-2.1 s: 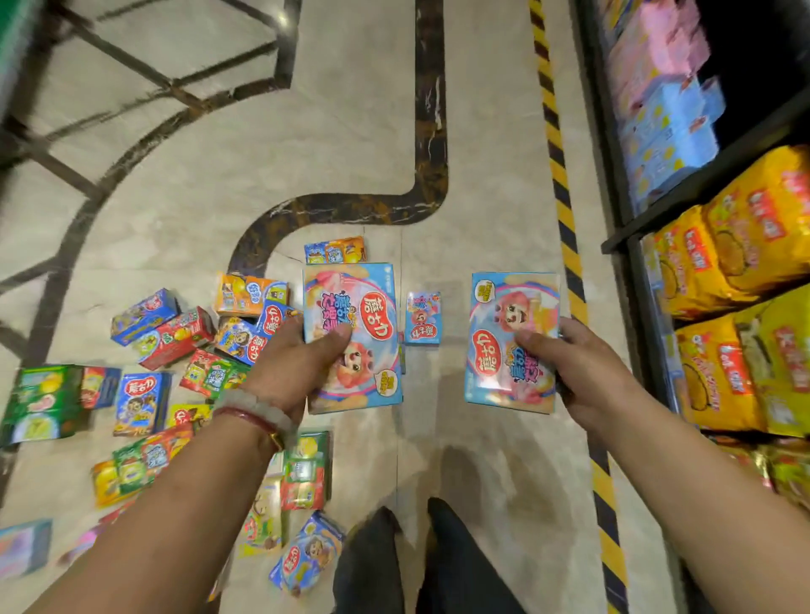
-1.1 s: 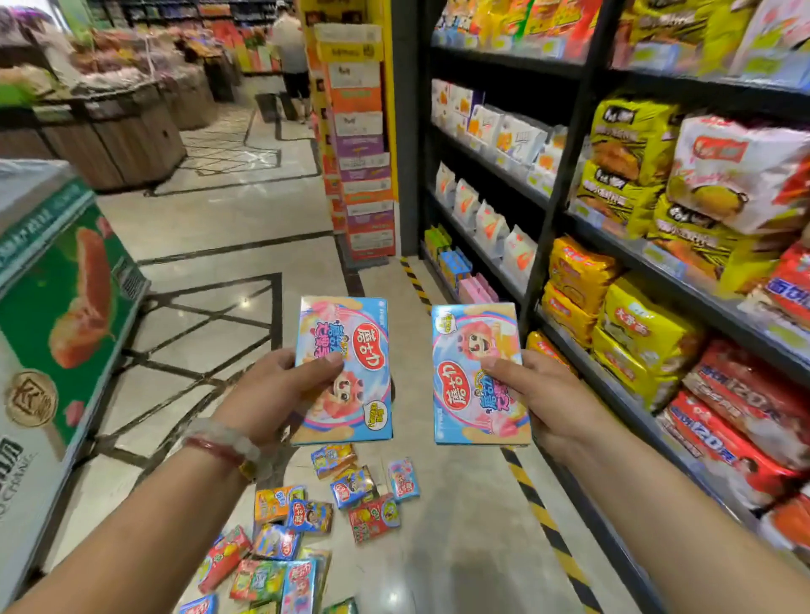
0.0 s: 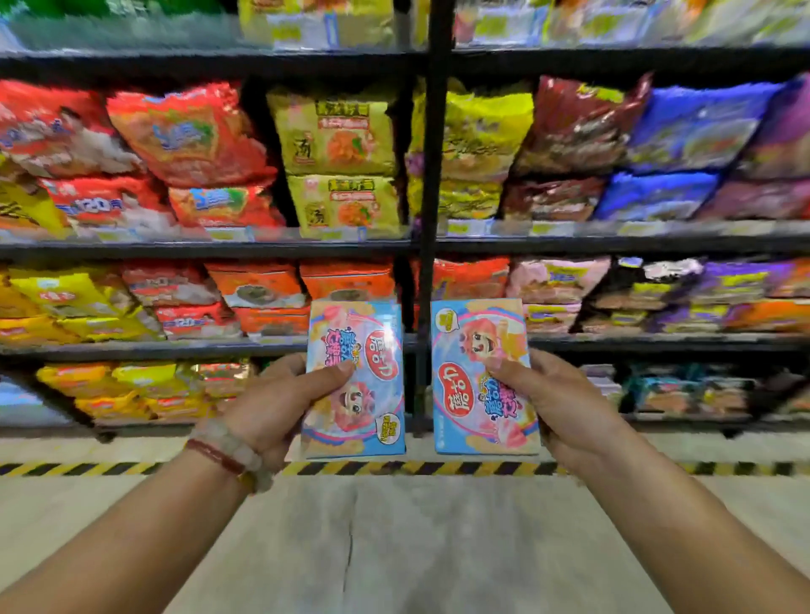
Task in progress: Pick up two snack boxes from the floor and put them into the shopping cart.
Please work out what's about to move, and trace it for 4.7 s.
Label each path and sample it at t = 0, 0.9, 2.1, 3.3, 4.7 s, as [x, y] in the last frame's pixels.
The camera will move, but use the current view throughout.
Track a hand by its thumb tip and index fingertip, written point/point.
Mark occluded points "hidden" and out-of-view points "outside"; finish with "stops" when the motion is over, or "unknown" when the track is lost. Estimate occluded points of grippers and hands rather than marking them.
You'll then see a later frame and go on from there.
light blue snack box with pink swirl: [356, 377] outside outside outside outside
light blue snack box with pink swirl: [483, 376] outside hidden hidden outside
left hand: [365, 367]/[373, 367] outside outside unknown
right hand: [494, 361]/[485, 360] outside unknown

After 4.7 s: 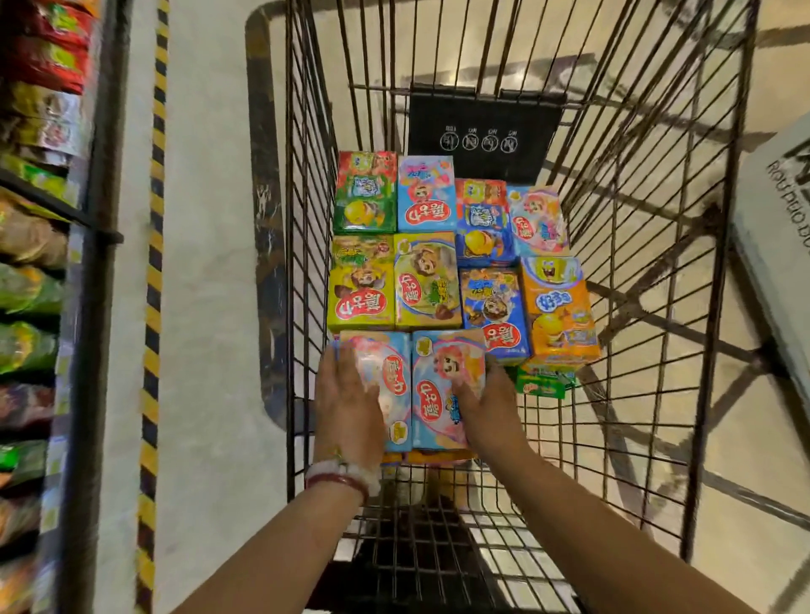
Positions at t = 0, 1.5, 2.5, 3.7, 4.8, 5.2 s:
light blue snack box with pink swirl: [447, 390] outside hidden hidden hidden hidden

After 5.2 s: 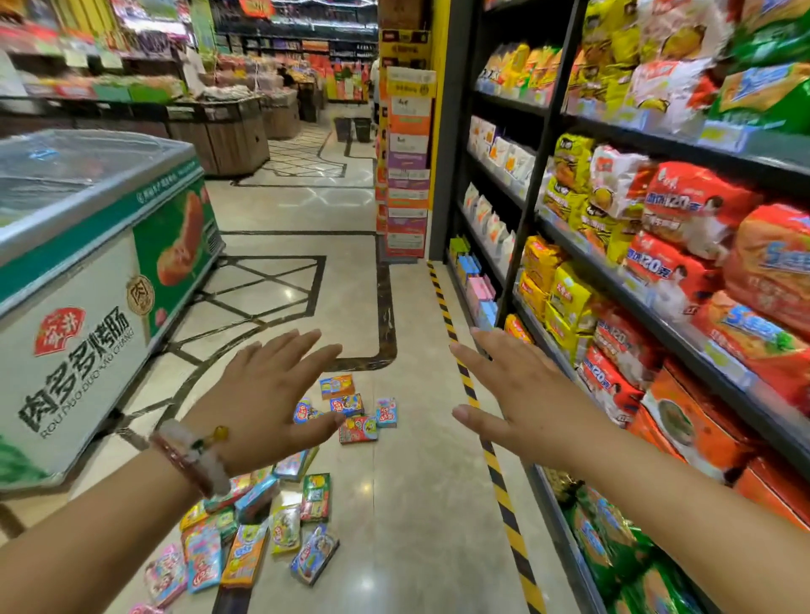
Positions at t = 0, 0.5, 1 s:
left hand: [343, 419]/[340, 335] [344, 293]/[331, 280] [346, 259]/[339, 249]
right hand: [458, 407]/[446, 326] [409, 278]/[404, 249] [395, 242]/[396, 235]

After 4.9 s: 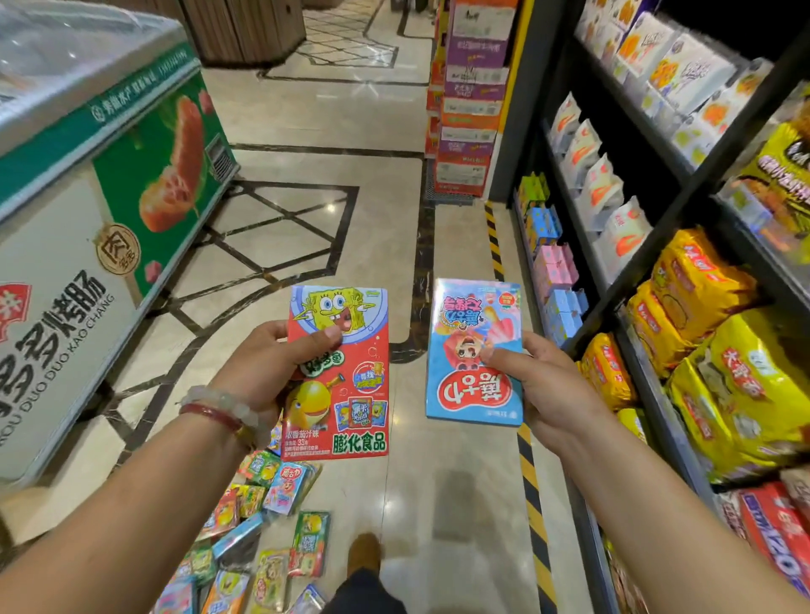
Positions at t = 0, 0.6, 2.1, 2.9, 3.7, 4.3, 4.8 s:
red SpongeBob snack box: [337, 372] [416, 509] hidden hidden hidden hidden hidden
sky blue snack box with pink top: [475, 352] [632, 589] hidden hidden hidden hidden hidden
left hand: [348, 338]/[338, 334] [453, 552]/[441, 481] unknown
right hand: [479, 354]/[483, 340] outside unknown

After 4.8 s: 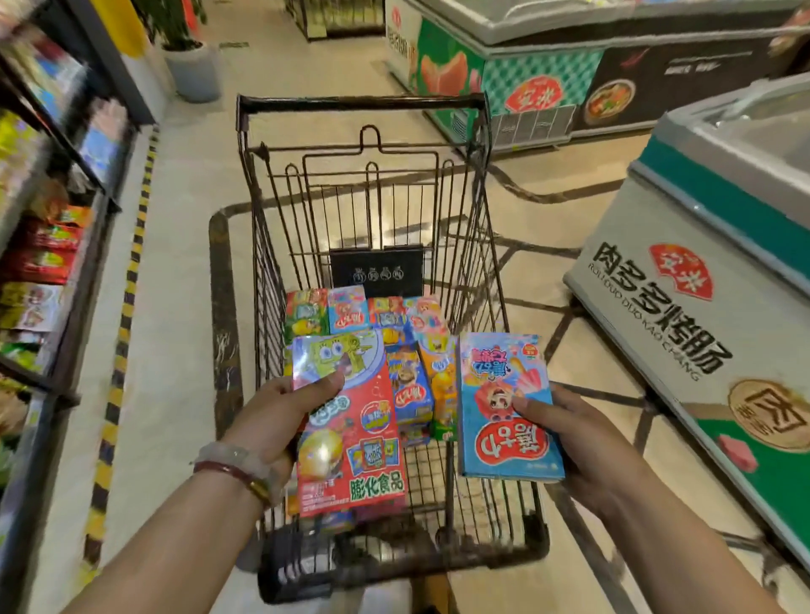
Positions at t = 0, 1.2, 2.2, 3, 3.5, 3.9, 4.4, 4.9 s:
red SpongeBob snack box: [348, 424] [400, 321] [389, 319] [389, 319] [389, 319] hidden hidden hidden
sky blue snack box with pink top: [509, 406] [429, 313] [428, 317] [428, 317] [428, 317] hidden hidden hidden
left hand: [353, 372]/[346, 381] [390, 295]/[388, 280] [374, 270]/[370, 264] [284, 269]/[144, 98] unknown
right hand: [506, 395]/[501, 383] [438, 301]/[442, 296] [407, 268]/[397, 244] [389, 261]/[284, 146] unknown

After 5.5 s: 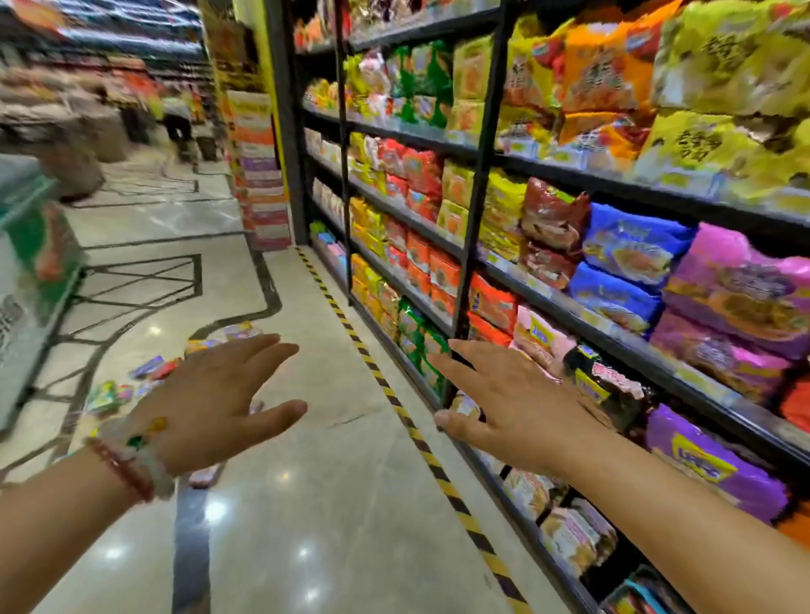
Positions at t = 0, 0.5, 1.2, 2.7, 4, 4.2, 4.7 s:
pink snack box: [206, 475] [206, 475] [206, 475] [210, 472] [167, 383] [145, 331] [121, 249]
dark blue snack box: hidden [242, 406] [242, 406] [235, 410] [206, 358] [188, 310] [169, 237]
left hand: [305, 402]/[296, 344] [177, 278]/[170, 271] [116, 243]/[103, 240] [206, 452]/[191, 455] [167, 361]/[157, 376] [145, 306]/[134, 326] [124, 237]/[124, 242]
right hand: [430, 408]/[421, 338] [258, 287]/[255, 252] [175, 240]/[171, 228] [238, 411]/[224, 405] [204, 353]/[205, 354] [186, 303]/[187, 307] [169, 229]/[169, 237]

